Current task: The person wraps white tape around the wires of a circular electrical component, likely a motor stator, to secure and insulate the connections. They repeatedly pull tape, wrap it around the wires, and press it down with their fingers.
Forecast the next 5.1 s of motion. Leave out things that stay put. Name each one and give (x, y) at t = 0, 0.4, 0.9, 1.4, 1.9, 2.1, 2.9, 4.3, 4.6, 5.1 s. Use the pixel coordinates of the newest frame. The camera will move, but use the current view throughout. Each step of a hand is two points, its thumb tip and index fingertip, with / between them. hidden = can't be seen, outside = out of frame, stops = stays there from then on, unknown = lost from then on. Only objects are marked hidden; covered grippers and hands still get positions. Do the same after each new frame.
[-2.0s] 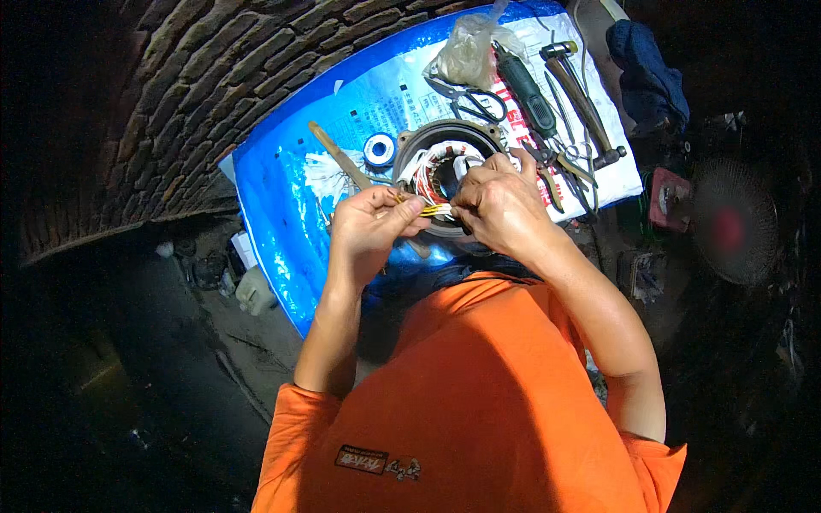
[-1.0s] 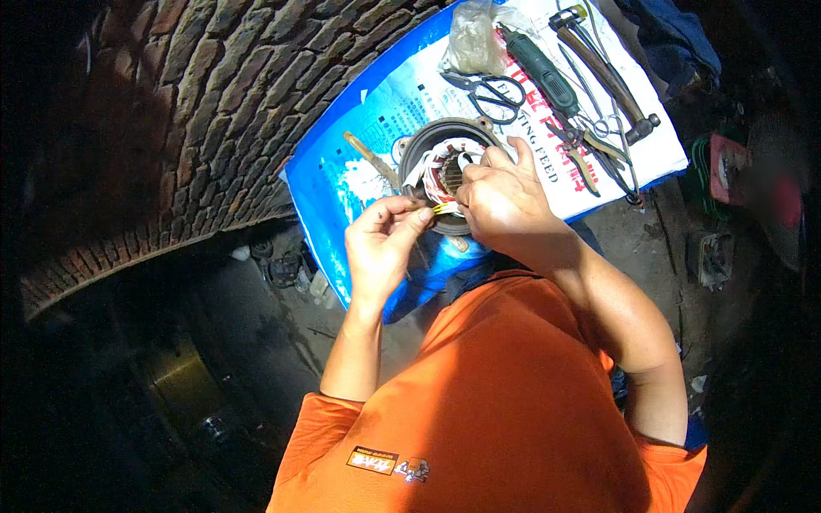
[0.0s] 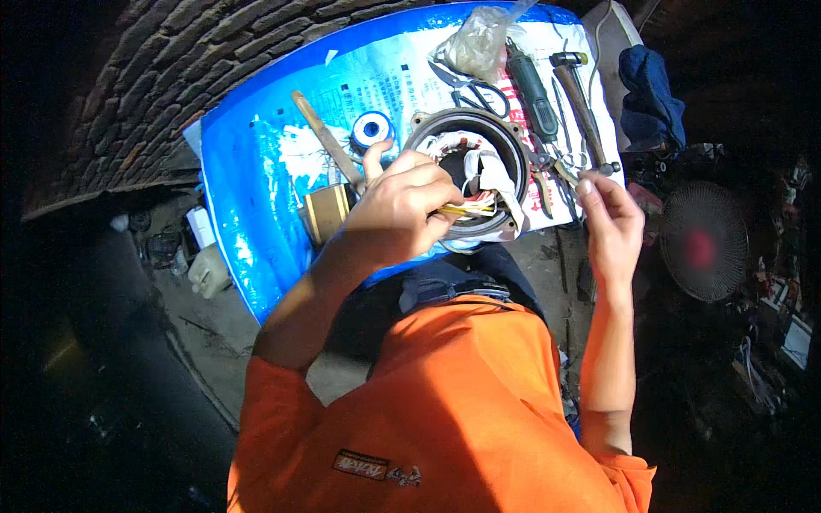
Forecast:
strip of white tape: (498, 183) (495, 179) (506, 182) (509, 179) (497, 186) (492, 189) (473, 201) (475, 191) (473, 176) (476, 175)
yellow lead wires: (459, 210) (474, 213) (448, 262) stops
left hand: (449, 220)/(454, 205) (461, 172)/(452, 161) (475, 173)/(455, 172) (464, 219)/(452, 199) (456, 215)/(447, 208) (458, 214)/(450, 209) (457, 209)/(453, 208) stops
right hand: (579, 185)/(576, 175) (511, 226)/(523, 226) (532, 194)/(533, 192) (552, 191)/(554, 183) (496, 195)/(481, 178) (498, 195)/(478, 180) (498, 203)/(497, 188) (496, 201)/(498, 190) (503, 195)/(497, 191) (491, 189)/(498, 167)

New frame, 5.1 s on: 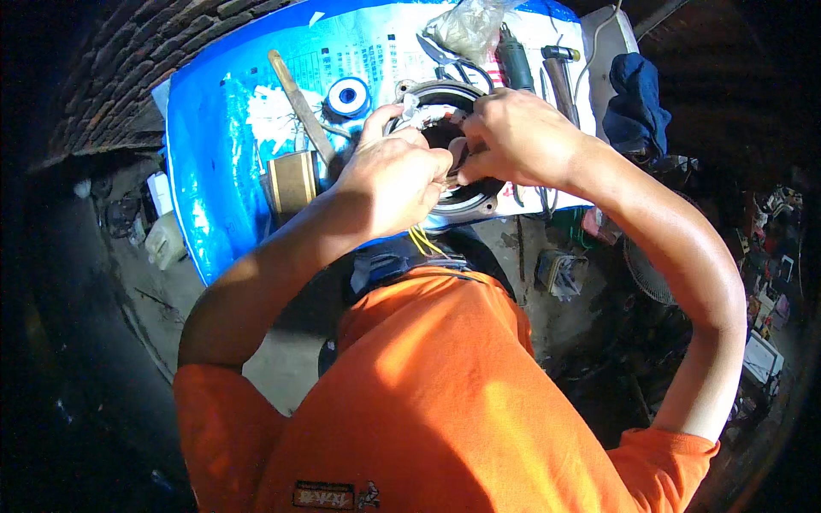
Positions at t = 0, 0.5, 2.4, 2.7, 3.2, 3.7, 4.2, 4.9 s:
strip of white tape: (457, 154) (459, 154) (465, 172) (464, 193) (459, 185) (465, 192) (473, 195) (474, 199)
left hand: (434, 185)/(427, 187) (431, 185)/(428, 186) (442, 193)/(440, 189) (451, 202)/(447, 190) (452, 209)/(452, 188) (447, 211)/(444, 193) (449, 207)/(458, 173) (448, 195)/(458, 176)
right hand: (471, 170)/(481, 148) (481, 160)/(477, 149) (467, 183)/(481, 208) (474, 233)/(475, 223) (475, 174)/(477, 218) (473, 203)/(480, 227) (483, 218)/(490, 210) (499, 210)/(479, 181)

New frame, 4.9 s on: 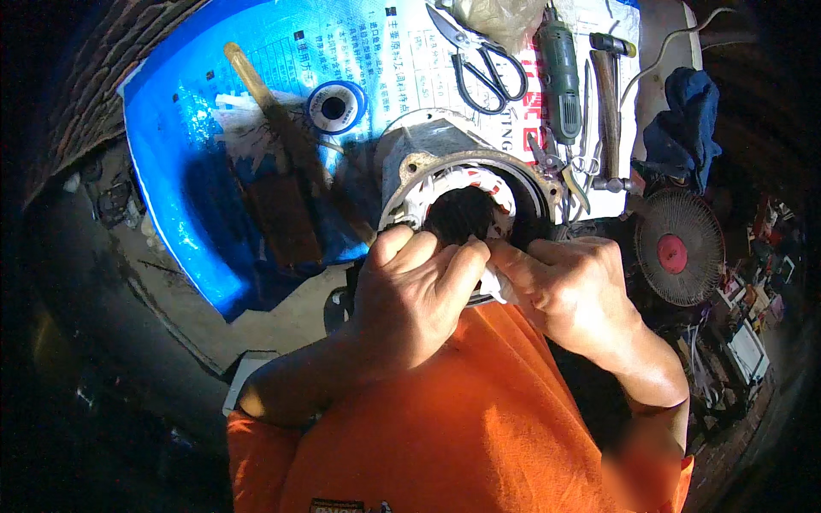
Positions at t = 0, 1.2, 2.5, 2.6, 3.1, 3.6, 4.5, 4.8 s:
round motor stator in metal housing: (464, 213) (465, 212) (465, 212) (464, 211) (462, 211) (465, 213) (484, 244) (472, 227)
strip of white tape: (493, 277) (478, 263) (482, 278) (483, 277) (489, 288) (514, 263) (517, 261) (529, 251)
left hand: (463, 273)/(477, 255) (457, 278)/(451, 284) (463, 293)/(466, 273) (460, 293)/(464, 274) (455, 280)/(450, 274) (475, 266)/(469, 255) (499, 235)/(499, 222) (496, 245)/(509, 221)
right hand: (518, 281)/(501, 250) (482, 262)/(491, 294) (491, 282)/(492, 305) (497, 290)/(496, 309) (508, 334)/(515, 338) (545, 272)/(539, 279) (539, 272)/(520, 283) (561, 284)/(539, 278)

